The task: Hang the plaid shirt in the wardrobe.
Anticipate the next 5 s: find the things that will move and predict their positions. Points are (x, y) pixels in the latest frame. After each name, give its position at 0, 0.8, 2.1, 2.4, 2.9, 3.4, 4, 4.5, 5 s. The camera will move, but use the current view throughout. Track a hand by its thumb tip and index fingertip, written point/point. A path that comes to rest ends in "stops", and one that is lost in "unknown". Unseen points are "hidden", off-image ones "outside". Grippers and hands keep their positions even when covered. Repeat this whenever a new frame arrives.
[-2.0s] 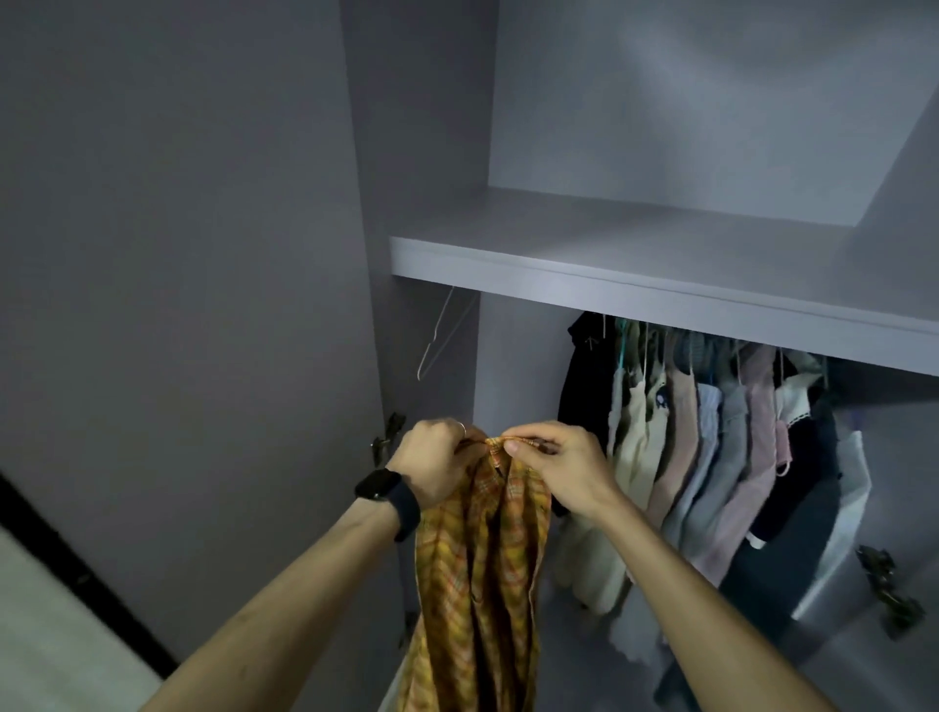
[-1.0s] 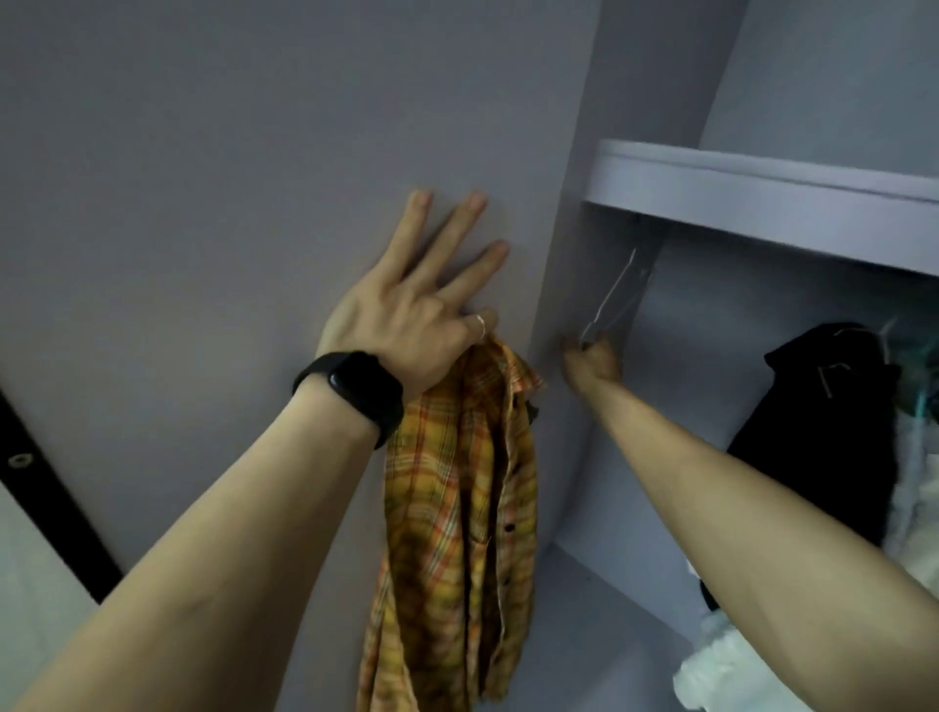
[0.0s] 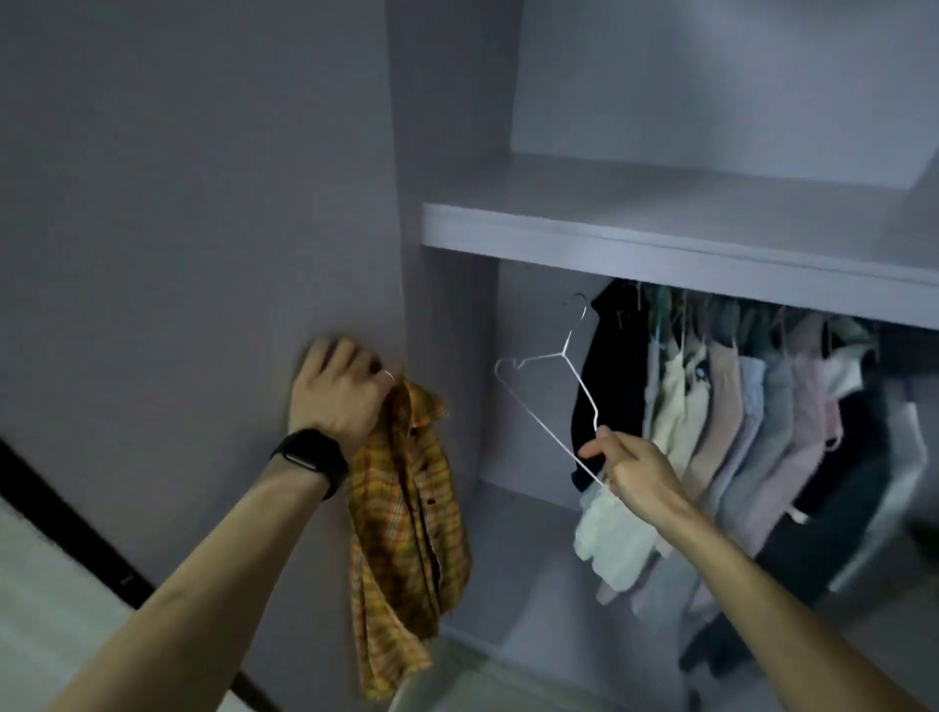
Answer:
yellow plaid shirt: (405, 529) (584, 614) (541, 547) (553, 559) (543, 555) (521, 533) (516, 527) (576, 539) (561, 549)
white wire hanger: (555, 389) (621, 471) (627, 517) (624, 508) (642, 456) (605, 380) (547, 401) (599, 408) (606, 437)
left hand: (371, 388)/(385, 374) (543, 462)/(559, 460) (559, 414)/(555, 422) (574, 450)/(570, 453) (589, 415)/(576, 410) (547, 350)/(538, 337) (456, 379)/(482, 343) (528, 385)/(539, 357) (544, 403)/(542, 397)
right hand: (600, 424)/(577, 450) (687, 565)/(675, 598) (611, 495)/(604, 526) (589, 458)/(583, 486) (634, 434)/(656, 422) (601, 497)/(612, 513) (692, 386)/(689, 388) (652, 434)/(653, 443) (634, 429)/(641, 429)

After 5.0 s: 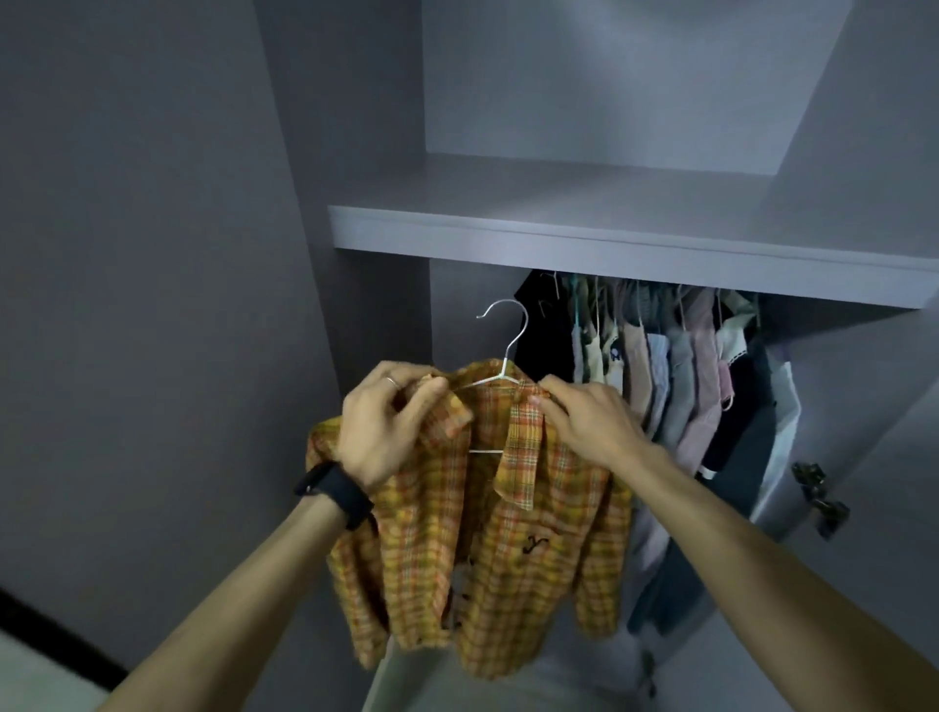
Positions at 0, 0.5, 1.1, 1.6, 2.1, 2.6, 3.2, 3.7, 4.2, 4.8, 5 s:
yellow plaid shirt: (472, 514) (446, 519) (501, 513) (521, 492) (502, 485) (485, 501) (448, 485) (466, 429) (463, 420) (490, 400) (490, 400)
white wire hanger: (499, 404) (470, 400) (511, 386) (528, 357) (505, 379) (482, 380) (477, 366) (516, 291) (502, 296) (513, 284) (513, 284)
left hand: (439, 380)/(441, 375) (491, 364)/(489, 354) (516, 349)/(496, 351) (532, 320)/(509, 323) (511, 341)/(496, 344) (370, 380)/(372, 349) (338, 372)/(336, 331) (344, 383)/(344, 342) (337, 381)/(335, 338) (373, 390)/(364, 360) (381, 423)/(375, 395)
right hand: (534, 396)/(542, 396) (511, 397)/(513, 386) (563, 380)/(565, 387) (575, 381)/(577, 350) (540, 389)/(545, 386) (509, 391)/(514, 397) (482, 377)/(487, 385) (511, 304)/(523, 305) (492, 320)/(503, 320) (511, 400)/(503, 395) (493, 429)/(484, 422)

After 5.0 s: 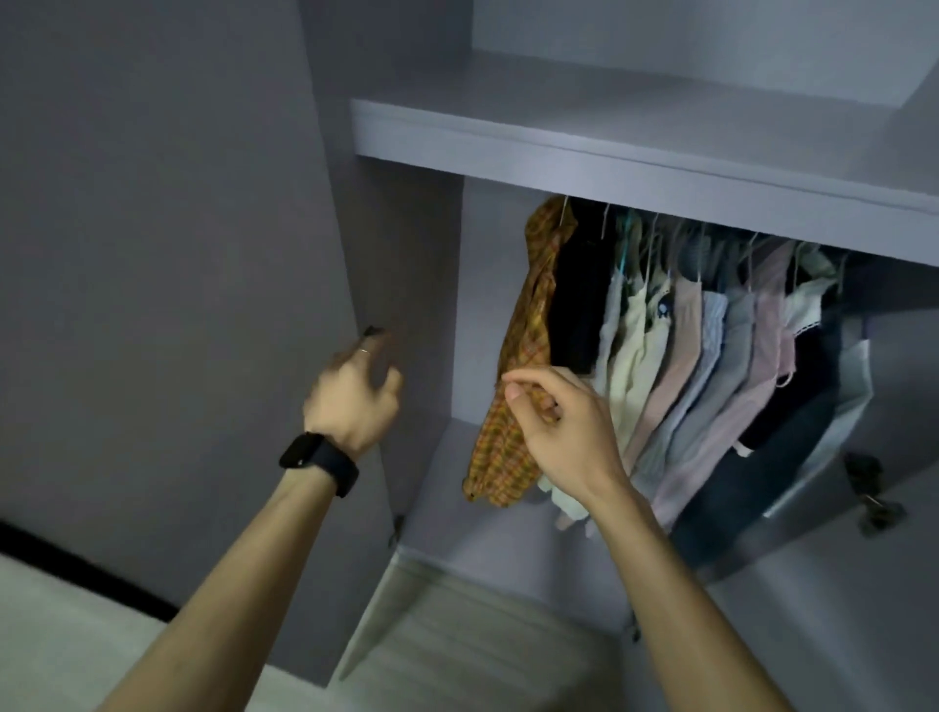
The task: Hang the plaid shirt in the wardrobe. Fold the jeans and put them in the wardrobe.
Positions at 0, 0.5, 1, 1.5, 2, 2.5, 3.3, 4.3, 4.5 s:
left hand: (392, 365)/(388, 333) (201, 564)/(191, 537) outside unknown
right hand: (516, 386)/(506, 376) (267, 507)/(253, 508) outside unknown

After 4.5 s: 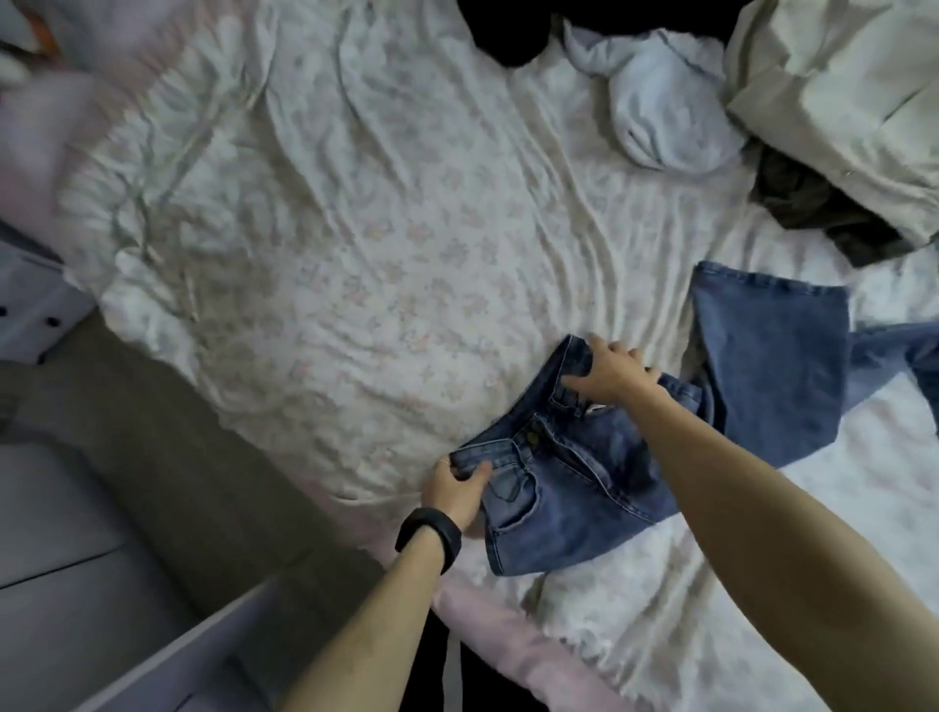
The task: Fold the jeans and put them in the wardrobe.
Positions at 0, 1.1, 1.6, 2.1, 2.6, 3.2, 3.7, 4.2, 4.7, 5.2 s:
blue jeans: (690, 426) hidden hidden hidden hidden (675, 479) (693, 349) (693, 349) (641, 375) (608, 420)

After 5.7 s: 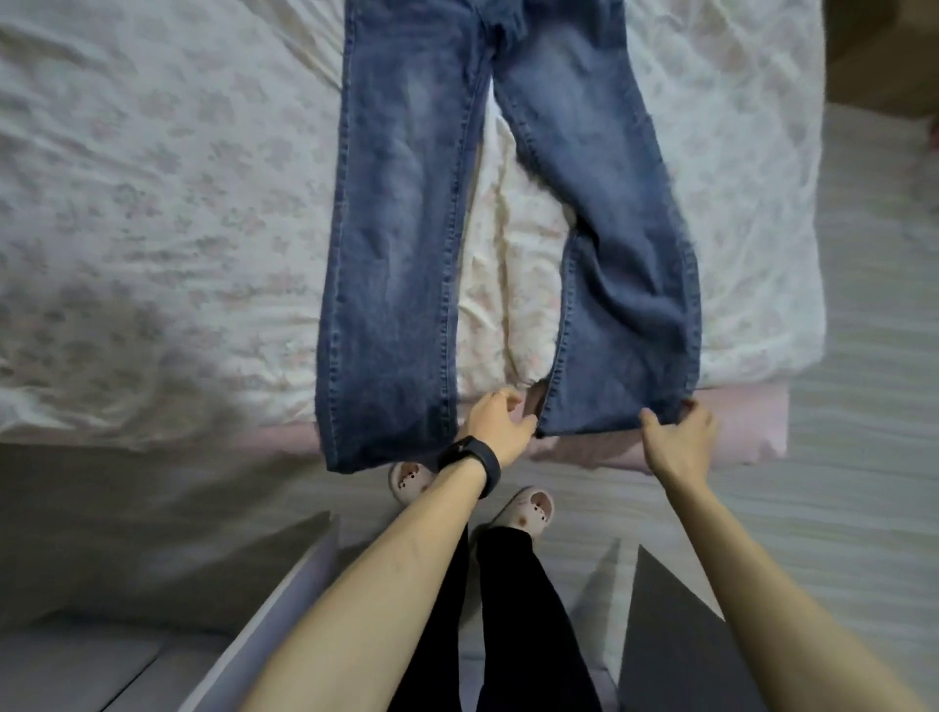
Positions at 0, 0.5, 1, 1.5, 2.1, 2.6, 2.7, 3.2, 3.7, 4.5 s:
blue jeans: (506, 154) (545, 171) (532, 246) (509, 229) (506, 230) (521, 237) (507, 237) (421, 207) (412, 219) (435, 168)
left hand: (535, 418)/(521, 402) (570, 439)/(560, 445) (518, 582)/(508, 615) (564, 494)/(540, 473) (623, 435)/(589, 425) (600, 446)/(591, 458) (573, 460)/(556, 471) (332, 469)/(335, 460) (341, 435)/(340, 435) (477, 221)/(453, 195)
right hand: (645, 414)/(681, 406) (677, 463)/(675, 461) (648, 575)/(652, 568) (631, 478)/(645, 459) (601, 328)/(609, 335) (625, 319)/(633, 329) (600, 322)/(611, 328) (357, 365)/(348, 329) (455, 411)/(464, 411) (504, 126)/(529, 137)

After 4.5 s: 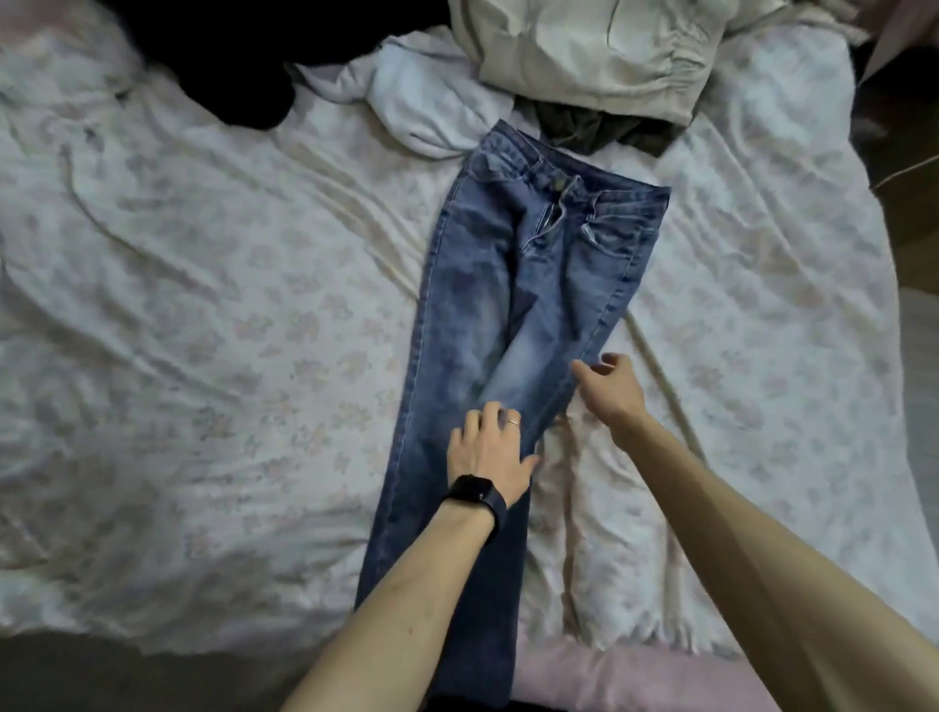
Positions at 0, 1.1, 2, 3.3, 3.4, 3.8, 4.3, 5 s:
blue jeans: (499, 389) (480, 352) (463, 287) (486, 318) (490, 308) (492, 295) (490, 302) (473, 363)
left hand: (539, 449)/(514, 415) (447, 297)/(441, 305) (434, 157)/(410, 166) (465, 157)/(450, 172) (464, 162)/(458, 162) (455, 166)/(437, 166) (448, 189)/(434, 192) (438, 379)/(418, 336)
right hand: (571, 356)/(592, 358) (532, 299)/(540, 281) (497, 166)/(508, 164) (534, 249)/(540, 267) (517, 235)/(527, 258) (515, 235)/(529, 243) (517, 207)/(539, 226) (512, 396)/(550, 368)

